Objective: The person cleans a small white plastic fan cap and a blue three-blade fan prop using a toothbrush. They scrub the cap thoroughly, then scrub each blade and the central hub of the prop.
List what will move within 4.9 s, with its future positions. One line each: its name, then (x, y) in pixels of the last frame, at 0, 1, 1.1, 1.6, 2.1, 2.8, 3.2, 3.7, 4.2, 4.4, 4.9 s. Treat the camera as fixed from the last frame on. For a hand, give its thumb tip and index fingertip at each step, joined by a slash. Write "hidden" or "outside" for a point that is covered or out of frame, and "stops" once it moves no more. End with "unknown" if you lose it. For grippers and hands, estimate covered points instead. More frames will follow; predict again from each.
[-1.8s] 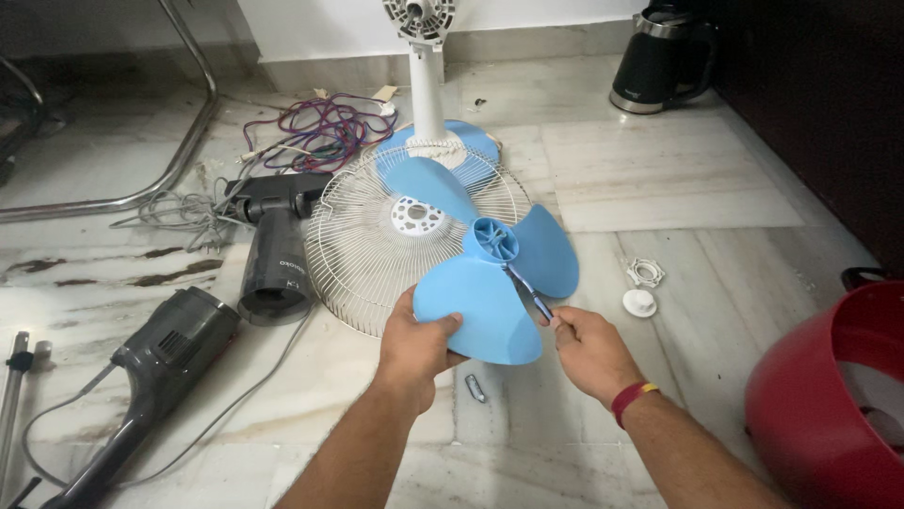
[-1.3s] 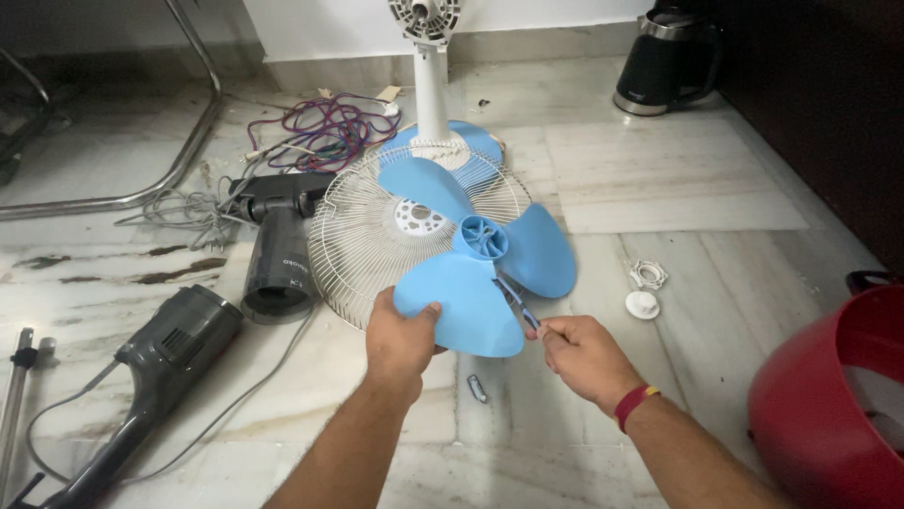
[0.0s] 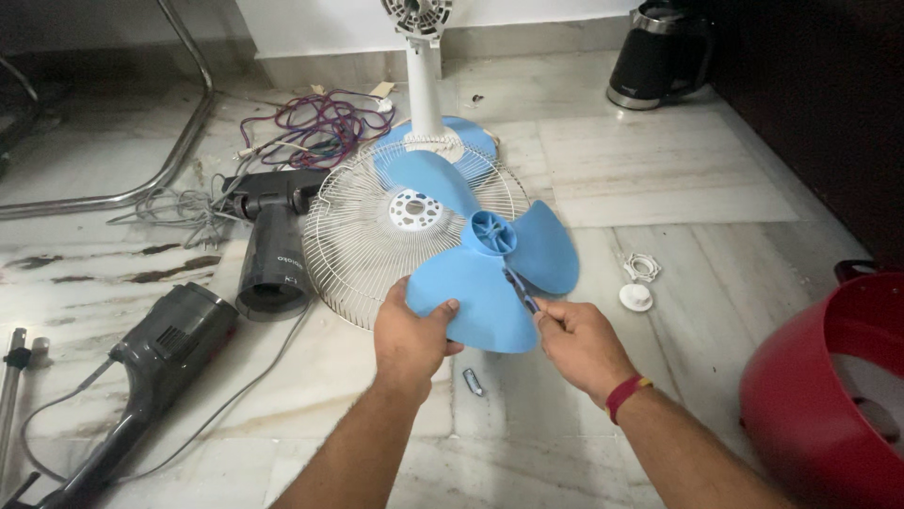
blue three-blade fan prop: (490, 242) (485, 243) (489, 242) (496, 246) (497, 233) (479, 240) (507, 262) (527, 255) stops
blue toothbrush: (528, 298) (539, 302) (548, 299) (570, 311) (548, 301) (468, 326) (506, 339) (527, 325) (520, 326) (549, 307) (522, 318)
left hand: (453, 303)/(420, 280) (429, 299)/(418, 280) (429, 299)/(419, 282) (450, 305)/(437, 295) (468, 307)/(466, 312) (443, 321)/(443, 338) (469, 340)/(467, 352) (483, 329)/(480, 333) (479, 328)/(485, 339) (475, 332)/(480, 339) (471, 330)/(473, 338)
right hand: (538, 316)/(522, 302) (550, 321)/(541, 298) (560, 322)/(555, 301) (578, 333)/(574, 308) (566, 322)/(550, 301) (501, 359)/(481, 333) (526, 366)/(507, 348) (546, 348)/(524, 324) (550, 349)/(522, 327) (567, 325)/(546, 299) (546, 339)/(530, 321)

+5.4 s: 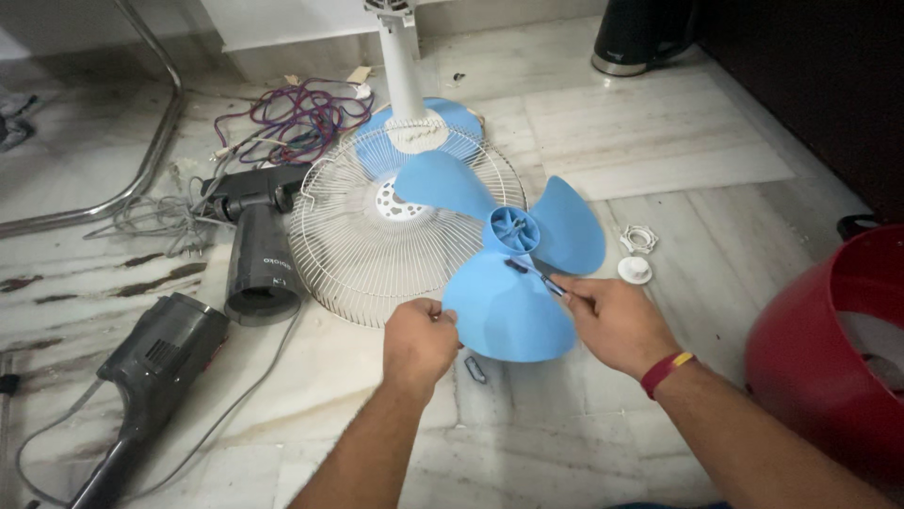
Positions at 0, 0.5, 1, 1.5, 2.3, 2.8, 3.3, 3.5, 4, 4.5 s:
blue toothbrush: (545, 281) (517, 299) (521, 260) (514, 300) (510, 293) (488, 320) (496, 311) (504, 301) (489, 316) (487, 320)
left hand: (452, 312)/(454, 318) (453, 313)/(455, 322) (452, 317)/(453, 324) (468, 317)/(460, 325) (469, 318)/(458, 326) (468, 320)/(458, 326) (468, 321)/(453, 328) (469, 321)/(454, 327) (469, 321)/(452, 331) (468, 314)/(446, 312)
right hand: (565, 297)/(554, 282) (541, 315)/(527, 302) (555, 299)/(528, 261) (543, 327)/(515, 300) (533, 315)/(512, 290) (516, 338)/(488, 322) (523, 334)/(498, 309) (531, 334)/(506, 304) (519, 332)/(491, 309) (516, 331)/(495, 319)

